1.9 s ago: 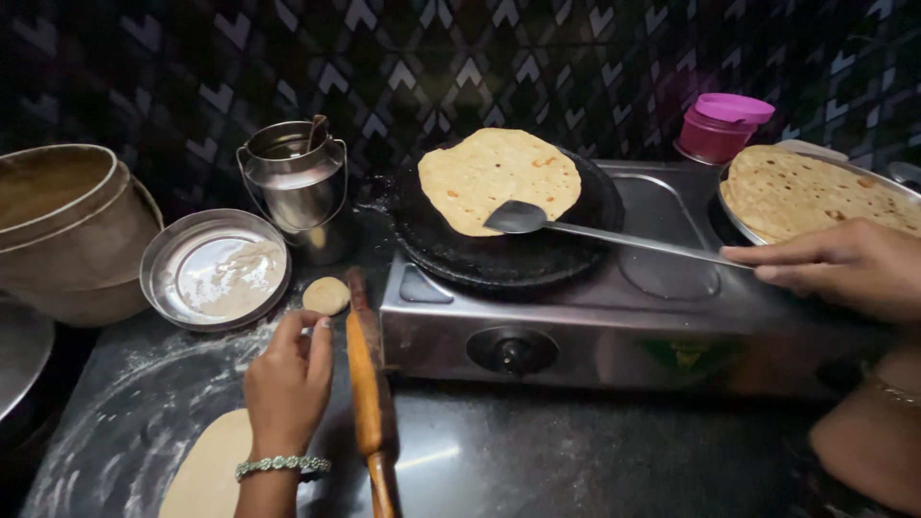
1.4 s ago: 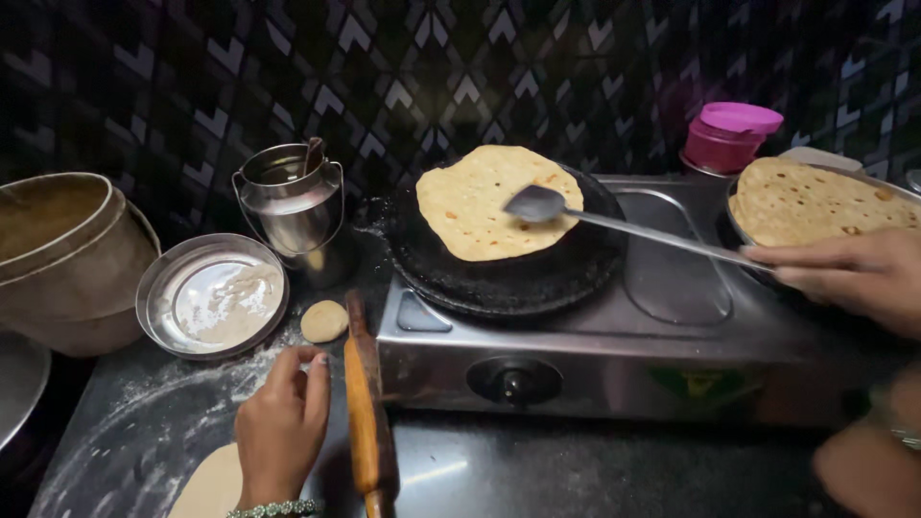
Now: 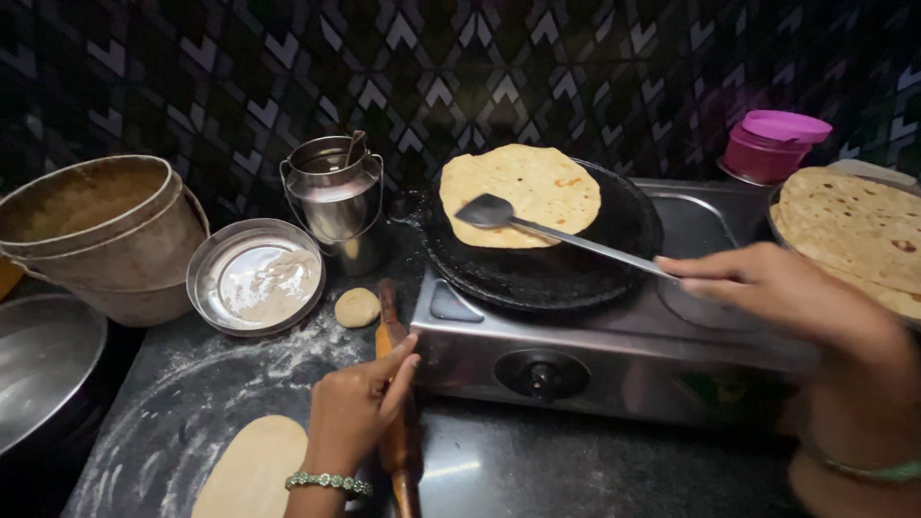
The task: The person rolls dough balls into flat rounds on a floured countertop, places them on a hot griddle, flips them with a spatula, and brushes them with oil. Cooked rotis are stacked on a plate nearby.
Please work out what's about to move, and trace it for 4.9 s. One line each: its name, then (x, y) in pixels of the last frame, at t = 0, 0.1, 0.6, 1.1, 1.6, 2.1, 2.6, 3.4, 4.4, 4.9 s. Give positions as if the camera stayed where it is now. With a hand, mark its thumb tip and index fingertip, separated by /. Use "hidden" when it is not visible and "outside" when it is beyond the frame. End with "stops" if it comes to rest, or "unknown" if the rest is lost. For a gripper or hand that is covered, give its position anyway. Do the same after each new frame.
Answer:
long metal spatula: (573, 242) (591, 250) (663, 262) (693, 271) (598, 222) (639, 226) (648, 224) (706, 264) (628, 220) (601, 237)
brown-spotted roti: (520, 196) (517, 195) (517, 195) (512, 212) (510, 232) (510, 232) (509, 230) (509, 229) (510, 212) (508, 215)
right hand: (691, 292)/(669, 270) (712, 301)/(686, 278) (800, 307)/(774, 292) (867, 324)/(840, 305) (710, 270)/(694, 251) (777, 281)/(754, 265) (778, 279)/(755, 263) (863, 323)/(841, 301) (752, 284)/(729, 256) (724, 296)/(697, 267)

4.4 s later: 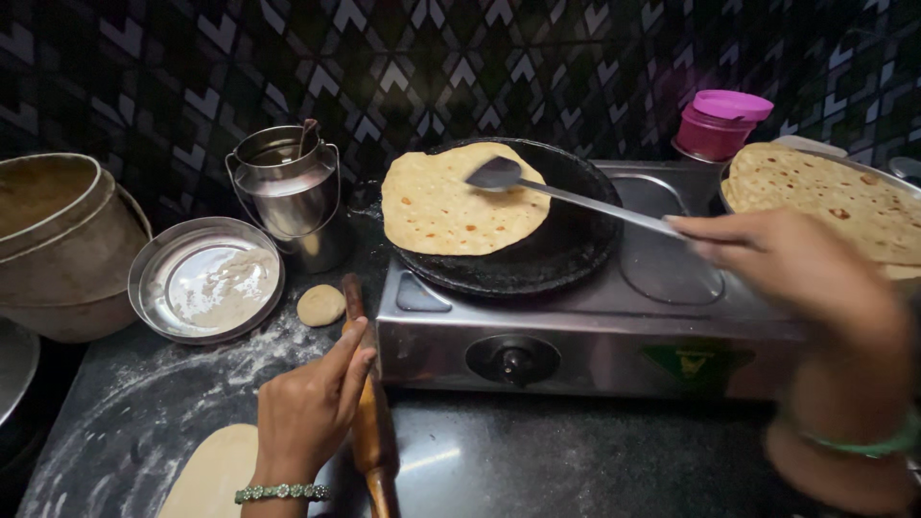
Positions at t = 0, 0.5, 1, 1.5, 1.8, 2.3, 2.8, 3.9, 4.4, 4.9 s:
long metal spatula: (581, 201) (556, 219) (581, 226) (665, 242) (662, 241) (670, 256) (563, 211) (549, 229) (584, 237) (586, 236)
brown-spotted roti: (465, 199) (463, 201) (463, 201) (463, 201) (463, 201) (463, 201) (465, 199) (497, 183) (498, 186) (492, 182)
left hand: (370, 355)/(361, 322) (369, 355)/(359, 323) (365, 354)/(356, 322) (367, 356)/(358, 324) (368, 356)/(359, 323) (364, 354)/(354, 322) (358, 347)/(349, 313) (224, 336)/(195, 311) (253, 335)/(239, 310) (357, 354)/(361, 320)
right hand: (698, 256)/(676, 231) (673, 269)/(647, 244) (709, 273)/(682, 254) (813, 282)/(792, 267) (815, 285)/(795, 273) (838, 305)/(812, 290) (660, 246)/(648, 229) (667, 272)/(651, 256) (698, 273)/(673, 255) (714, 277)/(691, 262)

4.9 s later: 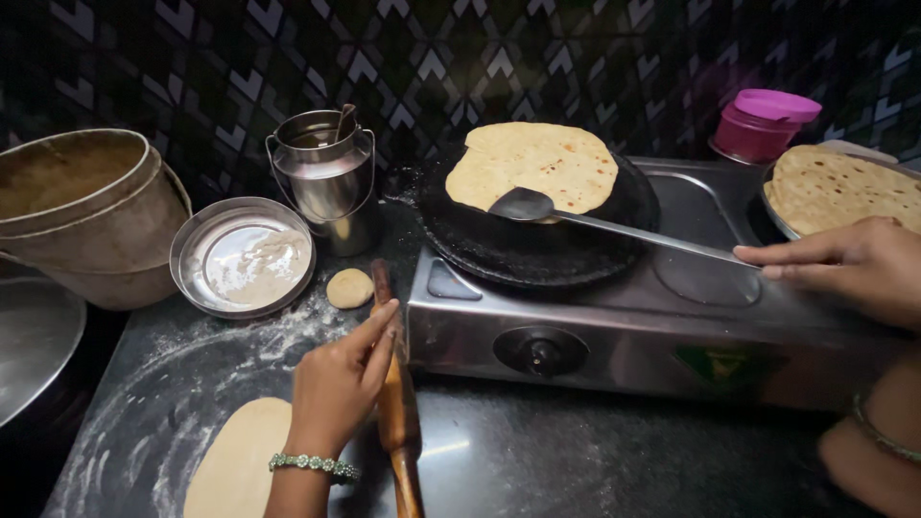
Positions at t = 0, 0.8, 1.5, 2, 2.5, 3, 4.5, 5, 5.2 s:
long metal spatula: (622, 230) (624, 232) (664, 227) (693, 218) (693, 245) (594, 186) (630, 196) (611, 191) (583, 186)
brown-spotted roti: (532, 170) (526, 168) (518, 170) (515, 166) (510, 188) (517, 190) stops
left hand: (390, 336)/(394, 304) (394, 344)/(392, 306) (392, 341)/(390, 303) (394, 343)/(391, 304) (396, 345)/(393, 307) (394, 343)/(392, 306) (433, 351)/(420, 290) stops
right hand: (758, 278)/(732, 261) (767, 282)/(749, 267) (813, 270)/(791, 259) (845, 273)/(823, 254) (874, 286)/(845, 271) (696, 232)/(683, 210) (760, 239)/(742, 215) (740, 242)/(724, 219) (686, 233)/(671, 211)

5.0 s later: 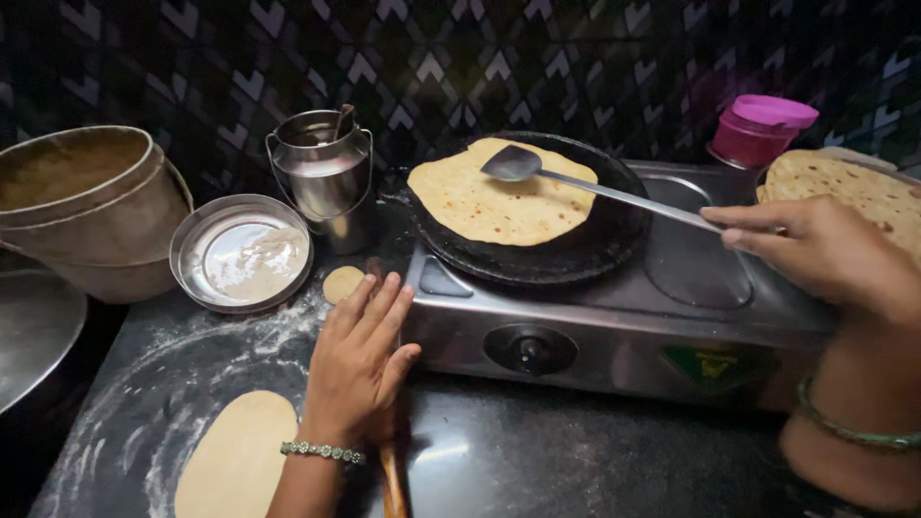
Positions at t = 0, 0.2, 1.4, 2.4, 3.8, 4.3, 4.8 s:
long metal spatula: (602, 191) (573, 186) (646, 207) (671, 217) (612, 205) (657, 125) (581, 203)
brown-spotted roti: (504, 191) (504, 191) (504, 191) (504, 191) (502, 190) (570, 98) (557, 184)
left hand: (417, 345)/(408, 289) (412, 345)/(402, 288) (412, 344)/(405, 287) (413, 344)/(408, 287) (402, 335)/(397, 279) (351, 316)/(336, 262) (361, 318)/(346, 266)
right hand: (727, 245)/(712, 222) (673, 235)/(660, 213) (771, 257)/(752, 241) (809, 272)/(796, 250) (704, 243)/(697, 230) (765, 191)/(763, 165) (685, 245)/(672, 229)

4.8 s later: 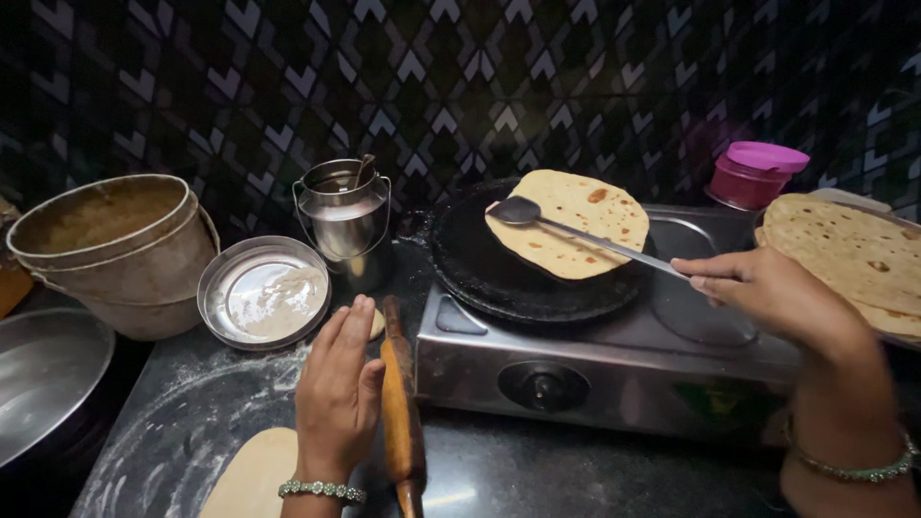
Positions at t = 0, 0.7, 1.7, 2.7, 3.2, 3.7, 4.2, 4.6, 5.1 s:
long metal spatula: (590, 239) (611, 258) (630, 245) (623, 263) (690, 285) (591, 248) (611, 279) (668, 295) (673, 304)
brown-spotted roti: (568, 223) (572, 223) (572, 223) (572, 223) (572, 222) (541, 211) (535, 214) (531, 221) (484, 218)
left hand: (382, 353)/(367, 302) (418, 373)/(412, 325) (417, 374)/(412, 325) (416, 374)/(413, 324) (417, 373)/(413, 324) (416, 371)/(413, 322) (424, 374)/(420, 324) (426, 376)/(425, 324) (398, 367)/(398, 319)
right hand: (694, 281)/(680, 264) (742, 312)/(726, 296) (745, 296)/(749, 282) (763, 311)/(756, 300) (835, 335)/(816, 316) (707, 304)/(685, 276) (743, 356)/(723, 326) (814, 376)/(802, 355) (825, 398)/(804, 362)

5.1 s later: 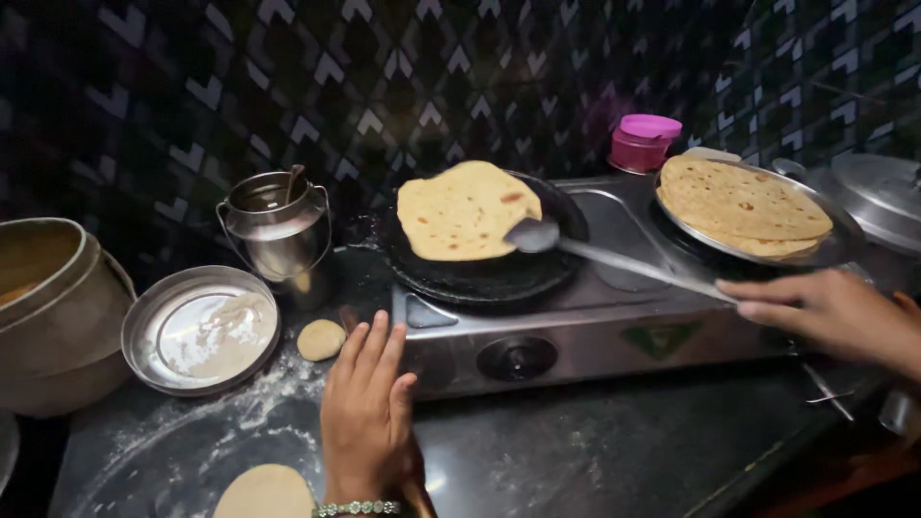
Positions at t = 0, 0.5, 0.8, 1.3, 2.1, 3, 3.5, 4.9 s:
long metal spatula: (622, 263) (536, 220) (596, 236) (672, 225) (601, 151) (539, 263) (554, 265) (513, 232)
brown-spotted roti: (468, 211) (457, 231) (467, 232) (470, 232) (514, 119) (495, 223) stops
left hand: (409, 368)/(398, 323) (401, 363)/(388, 319) (404, 365)/(387, 321) (402, 366)/(385, 321) (388, 360)/(364, 314) (403, 361)/(384, 321) stops
right hand: (750, 312)/(729, 288) (623, 265)/(610, 243) (697, 289)/(674, 264) (799, 262)/(782, 249) (658, 192)/(642, 164) (642, 318)/(622, 293) (673, 317)/(656, 297) (589, 285)/(573, 262)

